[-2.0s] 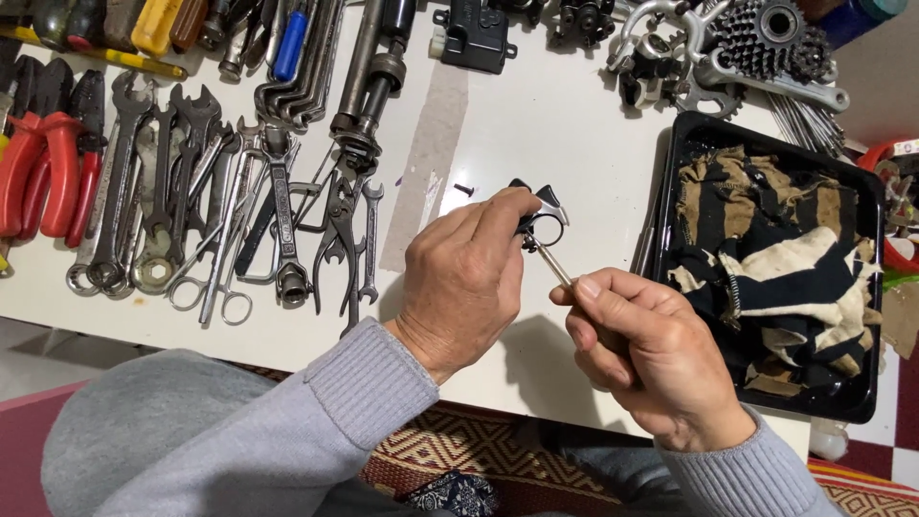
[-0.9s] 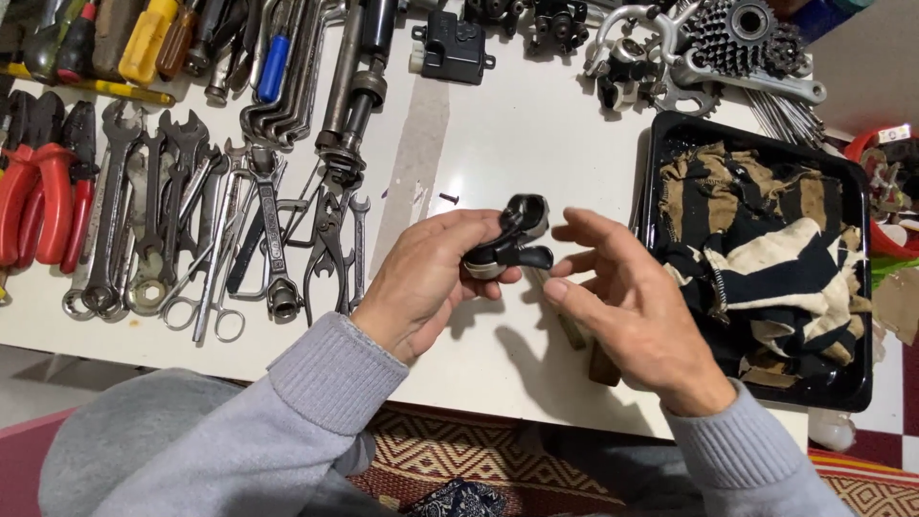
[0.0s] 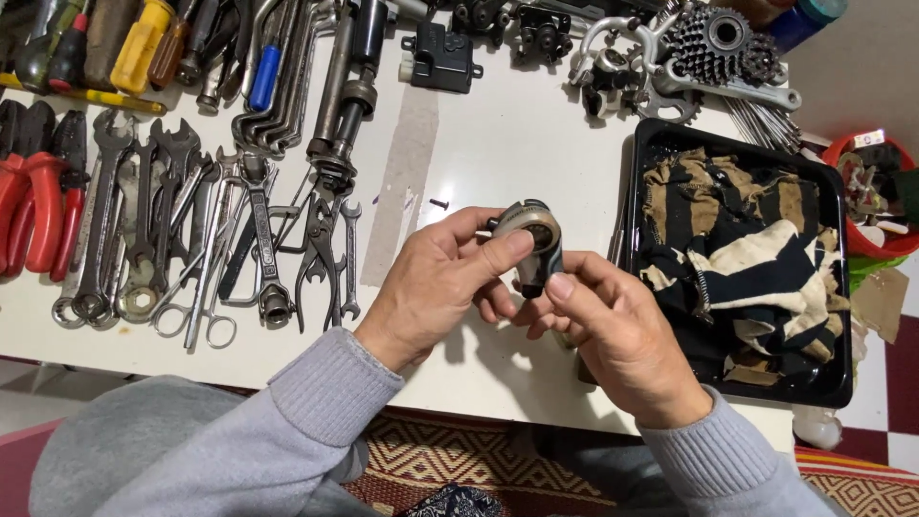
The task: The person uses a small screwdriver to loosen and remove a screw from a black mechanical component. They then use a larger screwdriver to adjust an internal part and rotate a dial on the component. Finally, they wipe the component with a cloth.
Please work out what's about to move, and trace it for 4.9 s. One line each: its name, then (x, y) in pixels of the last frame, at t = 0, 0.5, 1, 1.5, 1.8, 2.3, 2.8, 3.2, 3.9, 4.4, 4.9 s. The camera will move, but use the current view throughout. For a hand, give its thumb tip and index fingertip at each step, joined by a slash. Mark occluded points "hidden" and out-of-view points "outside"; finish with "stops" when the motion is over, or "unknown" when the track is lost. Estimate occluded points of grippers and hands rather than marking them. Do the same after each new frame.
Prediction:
black and silver gear shifter with dial: (528, 247) (532, 254) (528, 267) (532, 270) (530, 270) (530, 274) (528, 271) (530, 273) (516, 266) (527, 275) (529, 281)
left hand: (525, 246)/(533, 224) (513, 228)/(518, 275) (512, 238)/(542, 240) (517, 241)/(546, 248) (517, 240)/(540, 263) (521, 245)/(543, 260) (516, 241)/(531, 271) (512, 242)/(526, 275) (496, 222)/(532, 249) (505, 237)/(512, 286) (510, 239)/(513, 289)
right hand: (552, 280)/(529, 273) (558, 284)/(554, 228) (534, 301)/(548, 241) (545, 299)/(551, 241) (556, 293)/(554, 237) (561, 297)/(554, 244) (550, 296)/(552, 249) (534, 296)/(548, 244) (509, 321)/(537, 245) (526, 310)/(545, 243) (531, 319)/(547, 248)

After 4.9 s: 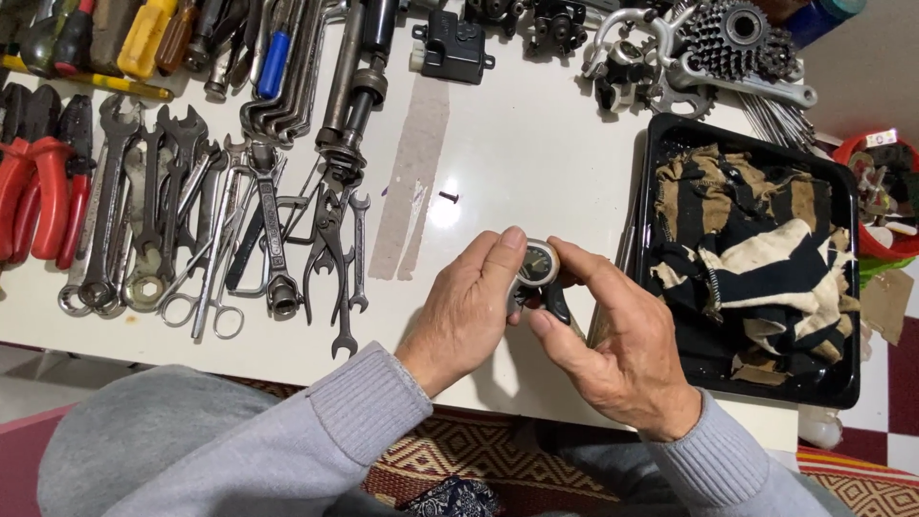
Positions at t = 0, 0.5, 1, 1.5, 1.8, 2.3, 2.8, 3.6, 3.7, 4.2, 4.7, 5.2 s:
black and silver gear shifter with dial: (536, 276) (534, 274) (540, 282) (539, 279) (542, 283) (547, 283) (539, 280) (526, 263) (526, 261) (540, 265) (532, 256) (537, 261)
left hand: (517, 233)/(519, 284) (514, 227)/(517, 278) (520, 243)/(522, 292) (521, 235)/(520, 283) (523, 241)/(526, 290) (535, 231)/(537, 299) (523, 237)/(517, 289) (510, 223)/(529, 265) (508, 225)/(536, 258) (522, 236)/(541, 265) (514, 223)/(492, 217) (520, 228)/(544, 255)
right hand: (537, 315)/(555, 242) (540, 318)/(558, 237) (545, 307)/(556, 249) (550, 305)/(561, 244) (544, 298)/(555, 251) (558, 291)/(563, 249) (532, 306)/(554, 260) (532, 299)/(538, 225) (531, 303)/(541, 225) (565, 288)/(566, 234) (560, 301)/(571, 229) (550, 307)/(585, 218)

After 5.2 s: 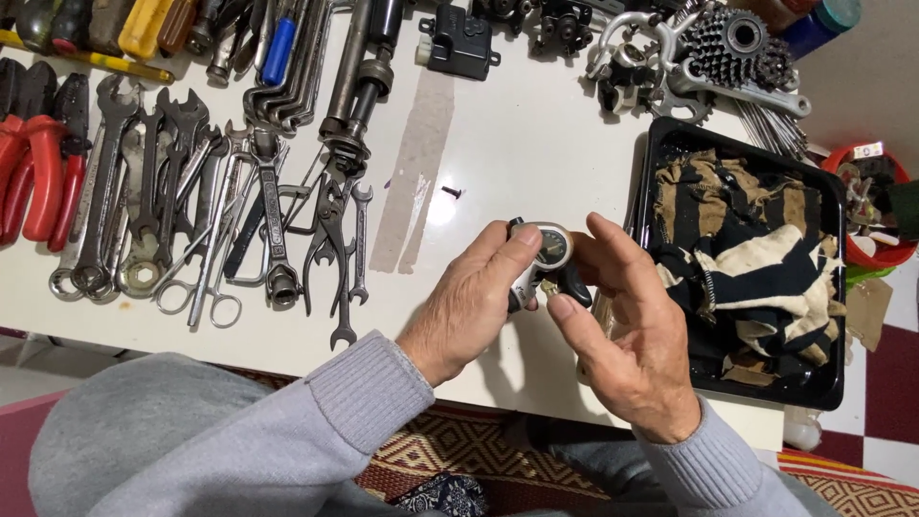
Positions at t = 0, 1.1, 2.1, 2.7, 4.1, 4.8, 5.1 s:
black and silver gear shifter with dial: (546, 261) (548, 264) (527, 263) (508, 271) (490, 236) (477, 222) (516, 244)
small screwdriver with clear yellowish handle: (550, 292) (550, 292) (550, 292) (541, 267) (541, 276) (523, 275) (531, 292)
left hand: (531, 228)/(551, 256) (536, 238)/(558, 259) (518, 229)/(554, 238) (528, 234)/(535, 247) (484, 194)/(525, 221) (473, 195)/(496, 192) (512, 231)/(521, 202)
right hand: (557, 307)/(594, 220) (562, 308)/(575, 228) (559, 342)/(589, 222) (553, 303)/(549, 285) (563, 324)/(543, 282) (529, 299)/(525, 270) (538, 287)/(537, 210)

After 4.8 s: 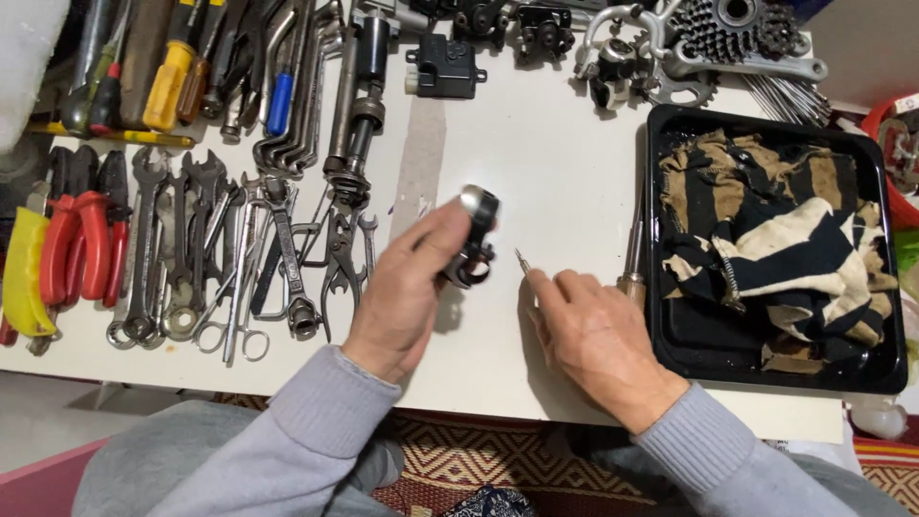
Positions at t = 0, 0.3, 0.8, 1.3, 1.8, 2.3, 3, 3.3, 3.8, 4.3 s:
black and silver gear shifter with dial: (471, 237) (509, 254) (542, 267) (551, 274) (552, 279) (431, 210) (430, 231) (448, 232) (480, 255) (494, 267)
small screwdriver with clear yellowish handle: (530, 281) (536, 295) (551, 326) stops
small black screw: (453, 210) (453, 210) (453, 210) (453, 210) (453, 210) hidden hidden hidden (499, 245) (503, 253)
left hand: (459, 213)/(489, 205) (495, 245)/(515, 212) (537, 269)/(536, 231) (544, 274)/(543, 240) (544, 275)/(549, 231) (400, 179)/(445, 162) (401, 192)/(460, 193) (418, 192)/(463, 187) (467, 219)/(504, 193) (489, 231)/(522, 212)
right hand: (542, 305)/(534, 276) (533, 295)/(531, 218) (548, 297)/(559, 221) (557, 303)/(560, 228) (564, 299)/(553, 229) (540, 243)/(537, 226) (492, 222)/(505, 224) (489, 224)/(492, 215) (522, 253)/(522, 249) (525, 262)/(523, 253)

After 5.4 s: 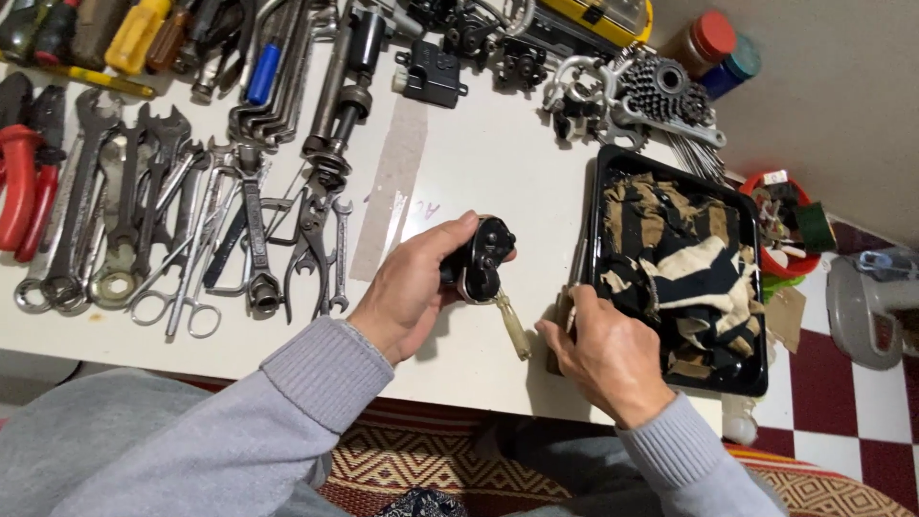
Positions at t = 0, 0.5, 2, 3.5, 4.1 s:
large screwdriver with wooden handle: (573, 284) (568, 281) (604, 347) (615, 358) (621, 360)
left hand: (480, 213)/(500, 231) (476, 216)/(494, 222) (486, 214)/(507, 202) (491, 214)/(509, 219) (504, 231)/(504, 218)
right hand: (546, 320)/(574, 298) (541, 319)/(576, 277) (670, 430)/(656, 367) (656, 445)/(662, 375) (668, 436)/(668, 372)

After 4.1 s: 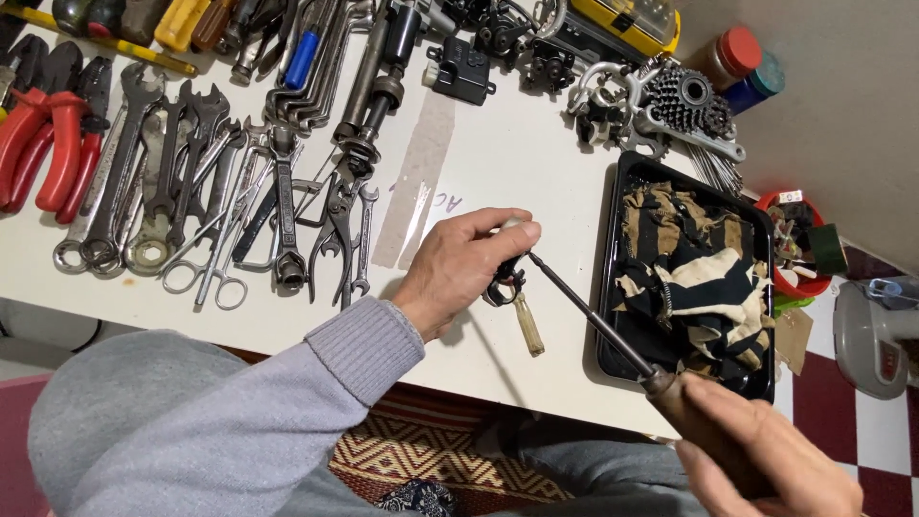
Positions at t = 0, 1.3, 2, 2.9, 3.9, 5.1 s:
black and silver gear shifter with dial: (504, 269) (468, 248) stops
large screwdriver with wooden handle: (640, 365) (584, 336) (581, 343) (576, 344) (576, 348) (569, 350)
left hand: (534, 231)/(530, 218) (497, 212)/(493, 192) (501, 218)/(494, 196) stops
right hand: (683, 443)/(687, 379) (607, 386)/(623, 379) (609, 383)/(593, 354) (598, 399)/(610, 380) (611, 388)/(617, 398) (590, 398)/(588, 372)

